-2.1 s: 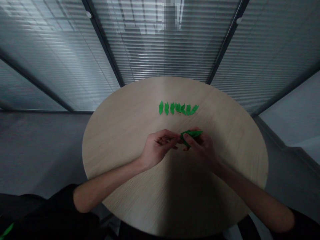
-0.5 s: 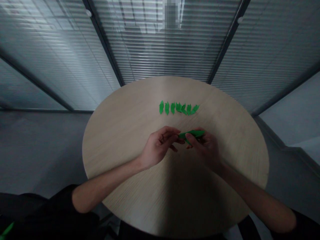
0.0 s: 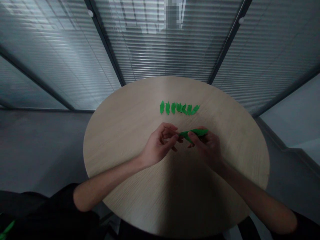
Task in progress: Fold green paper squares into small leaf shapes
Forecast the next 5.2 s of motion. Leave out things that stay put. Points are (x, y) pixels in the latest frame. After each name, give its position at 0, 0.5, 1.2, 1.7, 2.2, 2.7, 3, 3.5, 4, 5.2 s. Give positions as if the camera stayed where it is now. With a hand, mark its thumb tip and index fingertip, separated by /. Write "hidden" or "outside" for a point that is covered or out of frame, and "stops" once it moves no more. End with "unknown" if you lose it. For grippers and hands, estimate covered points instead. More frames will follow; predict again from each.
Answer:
green folded paper: (193, 134) (192, 134) (189, 136) (189, 137) (189, 136) (183, 133) (183, 136) (180, 138) (179, 143) (175, 140)
left hand: (180, 136)/(175, 131) (181, 136)/(175, 133) (182, 139)/(177, 137) (180, 140)/(178, 138) (179, 141)/(178, 138) (175, 136)/(175, 133) (177, 138)/(176, 133) (179, 142)/(185, 134) (182, 147)/(182, 141) (181, 145)/(179, 139)
right hand: (188, 132)/(190, 137) (187, 132)/(190, 138) (182, 138)/(183, 141) (182, 139)/(183, 142) (182, 139)/(183, 141) (183, 139)/(189, 131) (187, 136)/(189, 135) (187, 138)/(187, 139) stops

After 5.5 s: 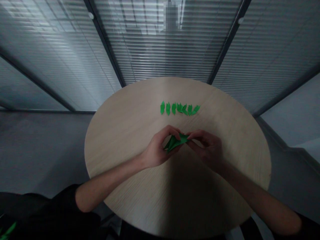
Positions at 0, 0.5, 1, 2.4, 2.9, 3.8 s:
green folded paper: (175, 141) (172, 142) (171, 142) (169, 139) stops

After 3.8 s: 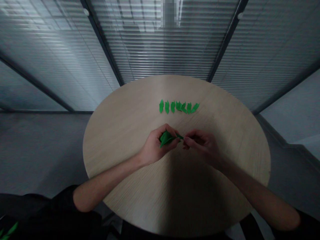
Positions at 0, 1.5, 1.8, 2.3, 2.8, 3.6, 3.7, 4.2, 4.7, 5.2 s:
green folded paper: (168, 137) (168, 139) (169, 138) (169, 139) (170, 138) (171, 140) (173, 140) (175, 140) (177, 136) (180, 137)
left hand: (179, 141)/(174, 139) (178, 139)/(171, 138) (178, 140)/(173, 138) (178, 141)/(173, 139) (179, 140)/(177, 137) (179, 143)/(177, 139) (179, 144)/(178, 137) (178, 147)/(181, 134) (175, 140)/(177, 130) (176, 142)/(178, 132)

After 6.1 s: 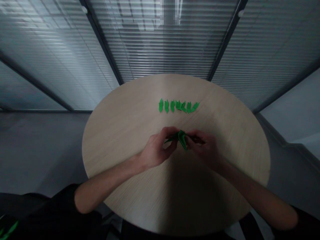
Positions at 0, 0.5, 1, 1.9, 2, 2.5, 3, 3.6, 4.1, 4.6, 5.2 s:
green folded paper: (181, 138) (182, 138) (183, 138) (180, 133) (179, 132) (184, 130) (185, 133) (182, 135) (183, 136) (183, 136) (181, 139)
left hand: (176, 142)/(179, 133) (177, 143)/(180, 134) (177, 143)/(180, 134) (171, 133)/(173, 132) (171, 132)/(173, 132) (173, 137)/(179, 133) (180, 139)/(180, 133) (179, 139)/(177, 133) (178, 136)/(175, 133) (180, 135)/(174, 132) (177, 139)/(176, 135)
right hand: (182, 138)/(182, 140) (182, 138)/(182, 140) (182, 139)/(182, 139) (185, 134)/(181, 137) (185, 134)/(182, 135) (182, 136)/(184, 137) (180, 140)/(183, 136) (186, 136)/(185, 132) (187, 134)/(188, 133) (187, 134)/(187, 134) (186, 140)/(184, 137)

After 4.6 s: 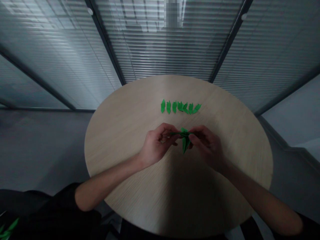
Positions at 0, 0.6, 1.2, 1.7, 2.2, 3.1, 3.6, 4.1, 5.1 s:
left hand: (182, 136)/(176, 133) (179, 140)/(178, 136) (179, 141)/(179, 136) (179, 141)/(180, 138) (176, 136)/(176, 134) (180, 140)/(182, 138) stops
right hand: (189, 135)/(189, 135) (188, 141)/(186, 139) (187, 141)/(186, 141) (184, 144)/(186, 141) (190, 144)/(186, 135) (187, 141)/(192, 132) (186, 141)/(185, 138) (187, 141)/(187, 141) (188, 140)/(188, 143)

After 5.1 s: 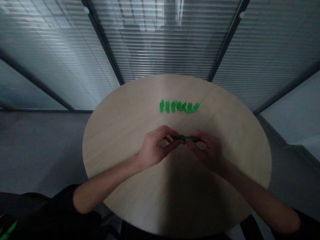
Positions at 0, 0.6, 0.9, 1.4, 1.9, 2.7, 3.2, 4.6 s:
green folded paper: (184, 139) (185, 139) (185, 139) (185, 139) (184, 136) (184, 137) (184, 138) (179, 131)
right hand: (187, 140)/(187, 143) (186, 140)/(187, 142) (188, 140)/(187, 143) (188, 140)/(187, 143) (186, 140)/(185, 138) (186, 140)/(185, 141) (186, 140)/(186, 141) (195, 132)/(183, 125)

